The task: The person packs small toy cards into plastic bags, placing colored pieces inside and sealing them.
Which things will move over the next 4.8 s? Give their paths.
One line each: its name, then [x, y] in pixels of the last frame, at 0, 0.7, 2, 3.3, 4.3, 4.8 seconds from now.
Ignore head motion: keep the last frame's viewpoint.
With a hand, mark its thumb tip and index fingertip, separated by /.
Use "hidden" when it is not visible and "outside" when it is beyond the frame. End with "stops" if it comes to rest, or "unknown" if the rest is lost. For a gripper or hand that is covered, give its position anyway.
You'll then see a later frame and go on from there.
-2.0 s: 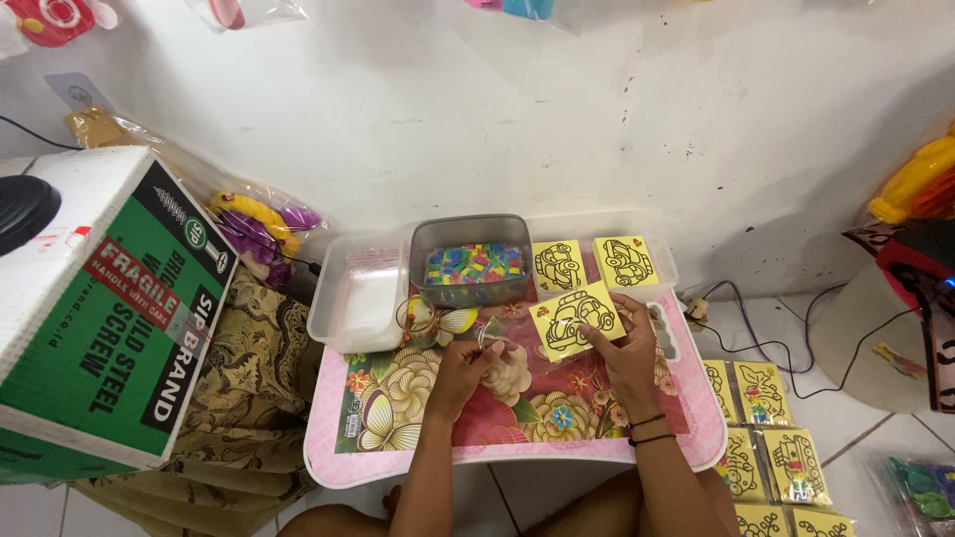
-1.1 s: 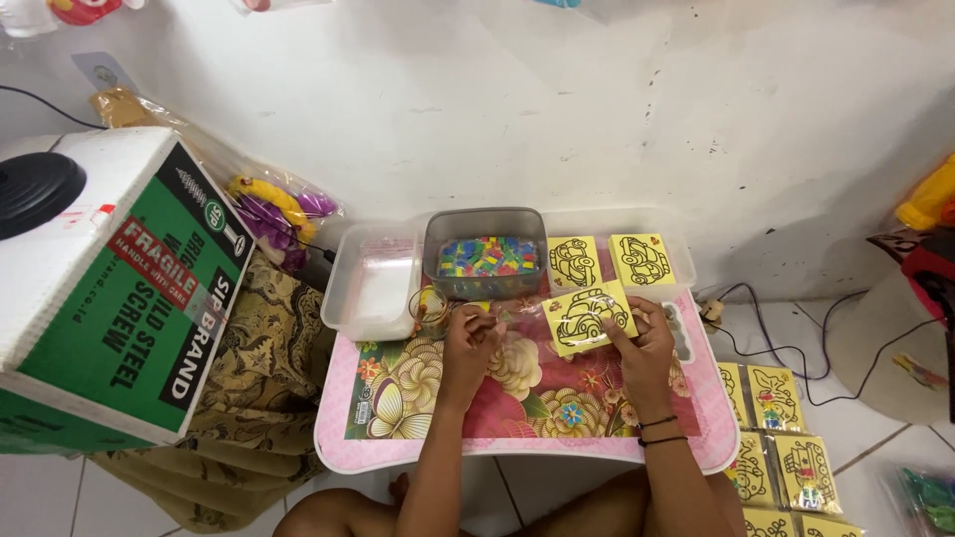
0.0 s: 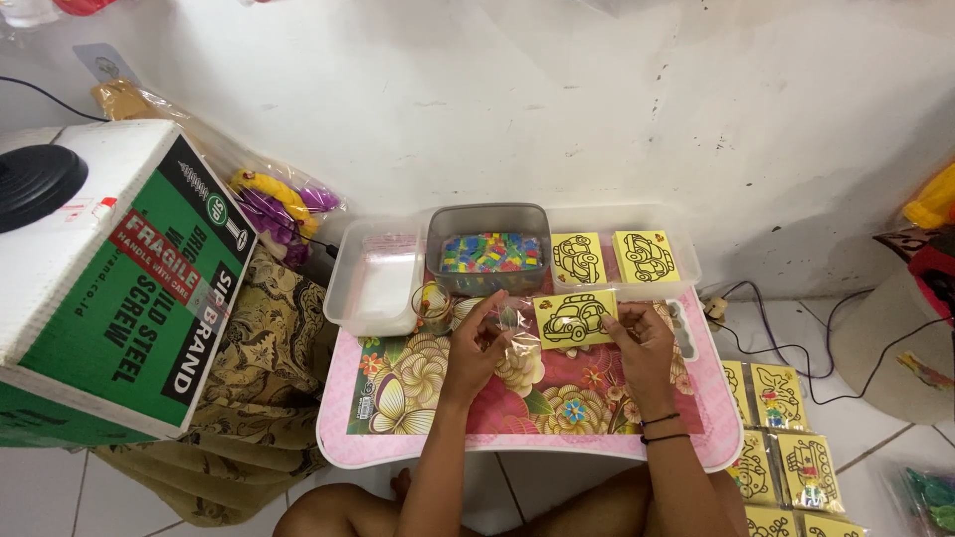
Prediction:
yellow car picture card: [576, 319] [556, 323] [541, 335] [544, 342] [539, 338] [537, 325]
clear plastic bag: [542, 321] [556, 322] [556, 335] [559, 341] [555, 339] [553, 326]
left hand: [510, 335]/[501, 291] [512, 339]/[504, 293] [513, 341]/[509, 301] [515, 329]/[513, 309] [521, 337]/[510, 308] [512, 328]/[504, 300]
right hand: [606, 316]/[616, 307] [594, 324]/[611, 295] [605, 348]/[601, 289] [612, 317]/[612, 288] [619, 319]/[614, 295] [652, 311]/[658, 295]

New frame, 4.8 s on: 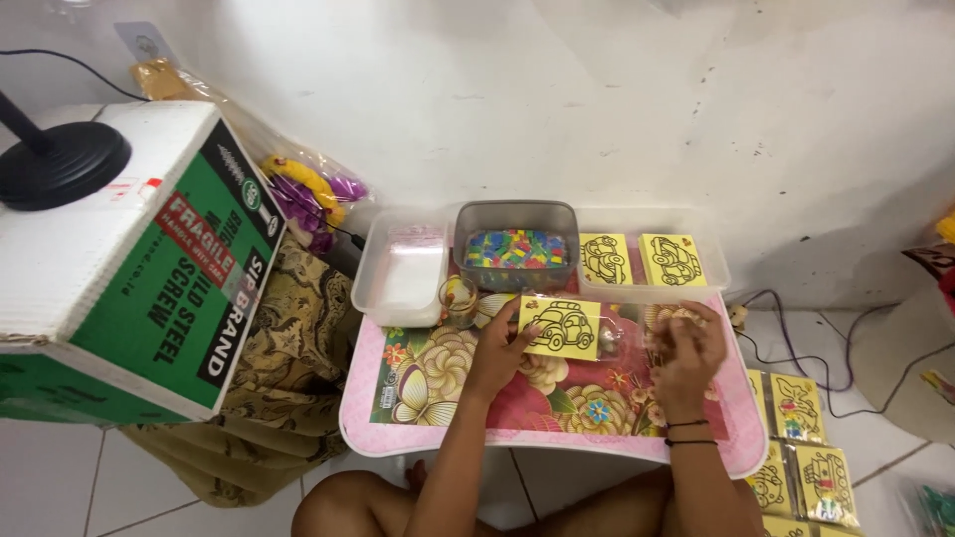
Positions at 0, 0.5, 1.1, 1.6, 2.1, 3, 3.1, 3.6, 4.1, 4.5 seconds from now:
yellow car picture card: [560, 327] [561, 327] [561, 324] [562, 325] [555, 323] [555, 327] [554, 328] [556, 339] [546, 353] [550, 351]
clear plastic bag: [576, 328] [574, 328] [569, 325] [571, 326] [571, 325] [572, 327] [571, 328] [573, 339] [563, 352] [567, 352]
small bunch of colored pieces: hidden hidden hidden [529, 241] [655, 287] [611, 324] [594, 333] [576, 337] [563, 339] [551, 336]
left hand: [535, 329]/[526, 300] [537, 327]/[530, 298] [540, 326]/[535, 293] [540, 326]/[537, 294] [531, 322]/[528, 298] [533, 324]/[532, 302] [533, 323]/[532, 302] [536, 336]/[534, 308] [542, 343]/[539, 330] [543, 344]/[541, 332]
right hand: [679, 318]/[685, 303] [583, 249]/[575, 237] [537, 254]/[530, 245] [530, 242]/[528, 237] [667, 292]/[668, 274] [605, 324]/[619, 291] [602, 324]/[617, 291] [592, 322]/[597, 326] [579, 331]/[576, 329] [569, 337]/[571, 332]

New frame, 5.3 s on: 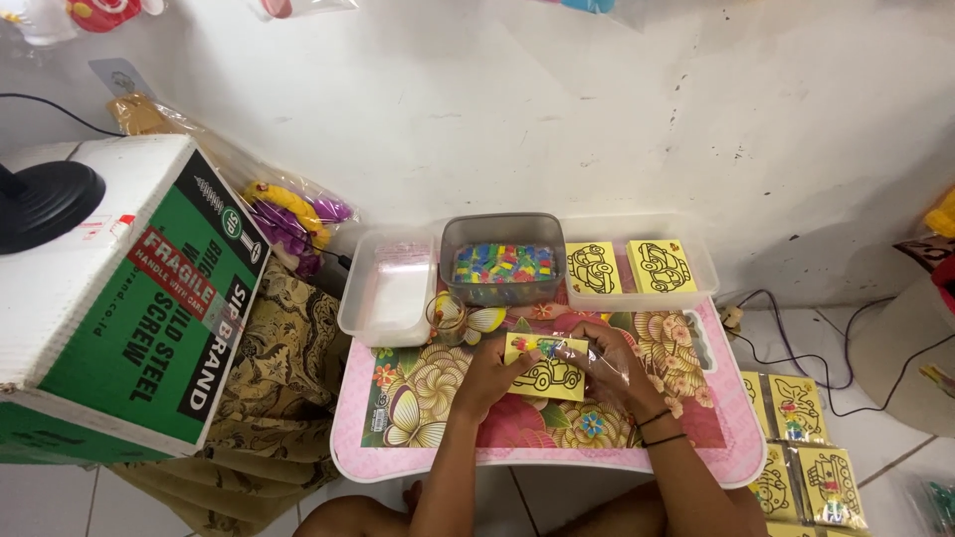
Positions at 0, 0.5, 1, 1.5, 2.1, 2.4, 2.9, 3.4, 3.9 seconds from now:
yellow car picture card: [546, 367] [547, 365] [547, 362] [547, 360] [546, 360] [539, 349] [537, 349] [539, 360] [535, 361]
clear plastic bag: [564, 365] [565, 363] [564, 361] [565, 360] [563, 358] [557, 348] [553, 346] [546, 362] [541, 363]
small bunch of colored pieces: [539, 348] [537, 344] [533, 339] [532, 338] [530, 336] [525, 330] [523, 328] hidden hidden
left hand: [535, 352]/[535, 354] [523, 346]/[530, 353] [524, 344]/[532, 345] [525, 342]/[532, 345] [521, 341]/[529, 339] [515, 335]/[525, 340] [515, 333]/[526, 340] [514, 335]/[519, 353] [513, 341]/[519, 333]
right hand: [557, 352]/[565, 354] [559, 345]/[571, 351] [551, 342]/[572, 349] [552, 340]/[574, 350] [569, 331]/[584, 348] [623, 307]/[605, 329] [679, 284]/[663, 306] [483, 328]/[464, 308] [474, 328]/[455, 313]

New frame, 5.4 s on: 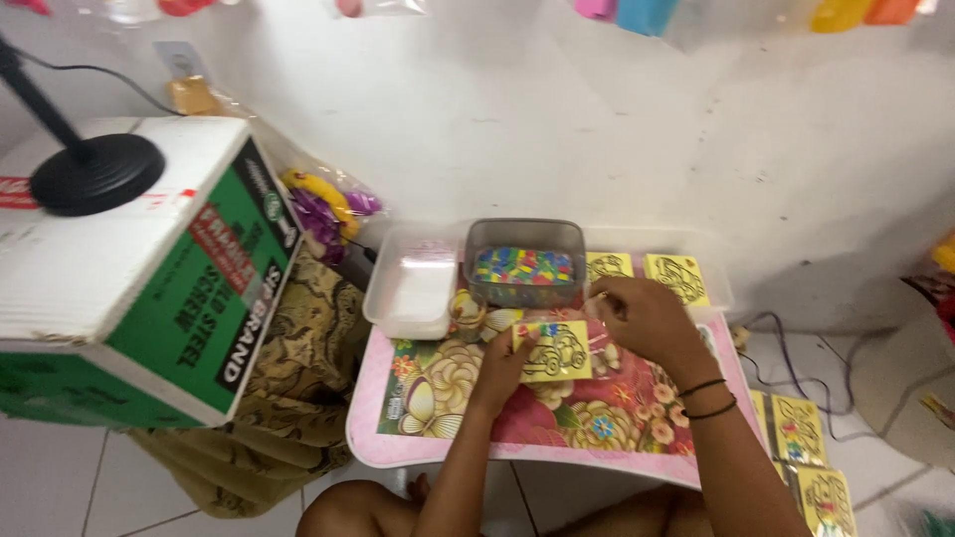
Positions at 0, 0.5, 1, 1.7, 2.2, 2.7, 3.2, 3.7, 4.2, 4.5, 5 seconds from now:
thin wooden stick: [600, 298] [668, 346] [663, 350] [684, 348] [674, 347] [684, 341] [690, 350] [694, 353] [688, 350] [678, 347] [631, 350]
right hand: [605, 309]/[591, 300] [670, 345]/[673, 348] [653, 361]/[653, 356] [665, 349]/[671, 347] [664, 350]/[664, 343] [674, 357]/[674, 339] [677, 346]/[678, 339] [676, 347]/[683, 351] [679, 347]/[682, 353] [669, 348]/[670, 344] [629, 366]/[619, 359]

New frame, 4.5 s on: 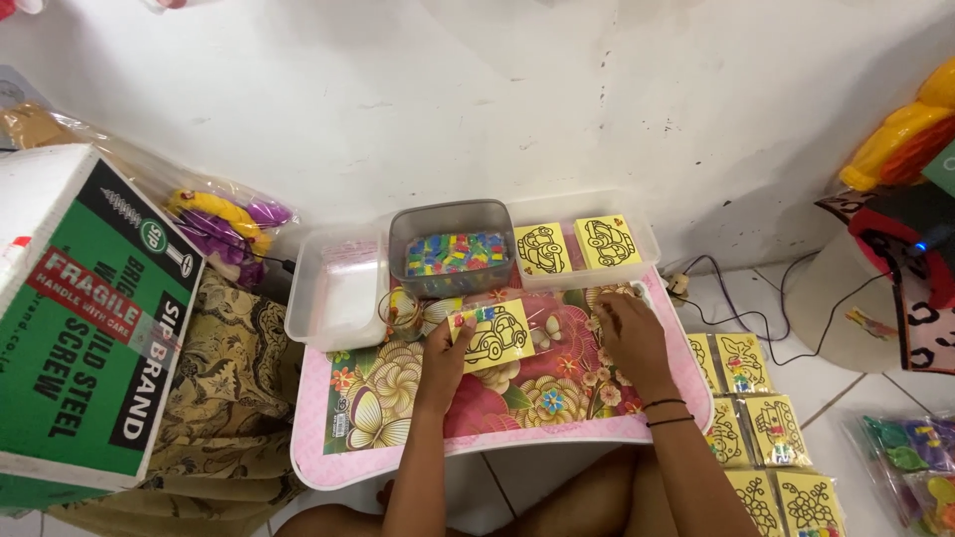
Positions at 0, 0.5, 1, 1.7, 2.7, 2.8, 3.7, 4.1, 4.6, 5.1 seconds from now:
yellow car picture card: [492, 334] [491, 337] [487, 333] [486, 334] [488, 336] [486, 333] [488, 337] [487, 328] [531, 339] [525, 366]
clear plastic bag: [509, 330] [508, 332] [503, 328] [501, 329] [504, 331] [503, 328] [504, 332] [502, 320] [534, 320] [521, 350]
small bunch of colored pieces: [479, 316] [476, 318] [473, 315] [472, 315] [473, 318] [470, 315] [473, 317] [468, 312] [534, 358] [535, 379]
thin wooden stick: [604, 306] [563, 318] [533, 313] [527, 318] hidden hidden hidden hidden hidden hidden
left hand: [468, 318]/[478, 334] [469, 319]/[476, 338] [462, 319]/[473, 331] [462, 320]/[472, 322] [483, 333]/[476, 323] [483, 331]/[475, 323] [482, 332]/[477, 325] [479, 322]/[473, 322] [483, 324]/[495, 334] [485, 333]/[472, 302]
right hand: [596, 309]/[597, 304] [563, 333]/[552, 329] [537, 319]/[542, 309] [529, 324]/[543, 309] [531, 318]/[549, 305] [533, 316]/[553, 299] [559, 306]/[543, 306] [532, 335]/[556, 292] [553, 305]/[580, 271] [536, 329]/[548, 284]

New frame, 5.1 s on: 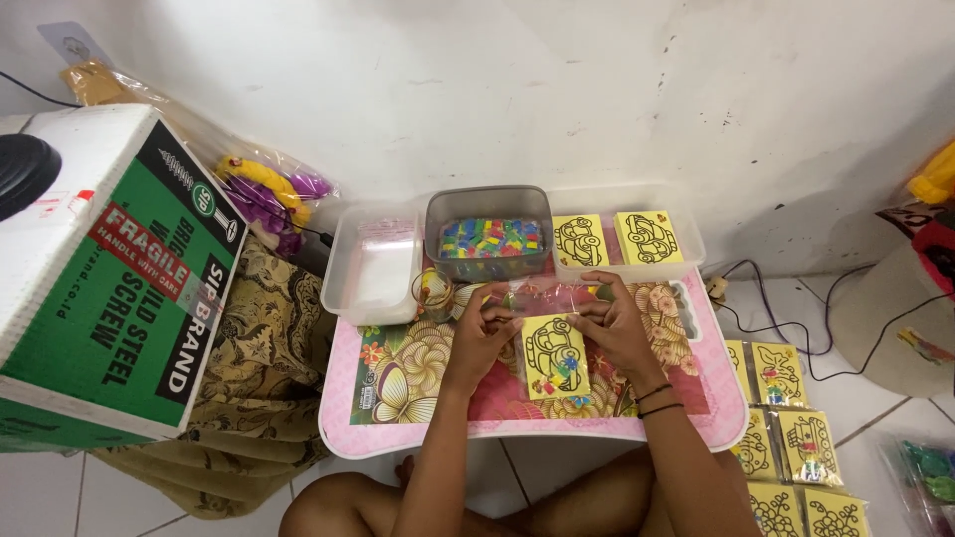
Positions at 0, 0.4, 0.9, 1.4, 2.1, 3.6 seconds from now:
yellow car picture card: [555, 357] [551, 349] [549, 347] [540, 352] [555, 343] [559, 336]
small bunch of colored pieces: [564, 370] [558, 366] [556, 362] [546, 367] [561, 357] [560, 348]
left hand: [517, 320]/[506, 287] [511, 312]/[509, 300] [514, 315]/[518, 305] [511, 308]/[518, 309] [495, 310]/[504, 302] [547, 344]/[540, 305]
right hand: [570, 320]/[586, 275] [571, 316]/[575, 283] [568, 317]/[569, 299] [563, 322]/[565, 313] [570, 308]/[572, 299] [569, 316]/[573, 294]

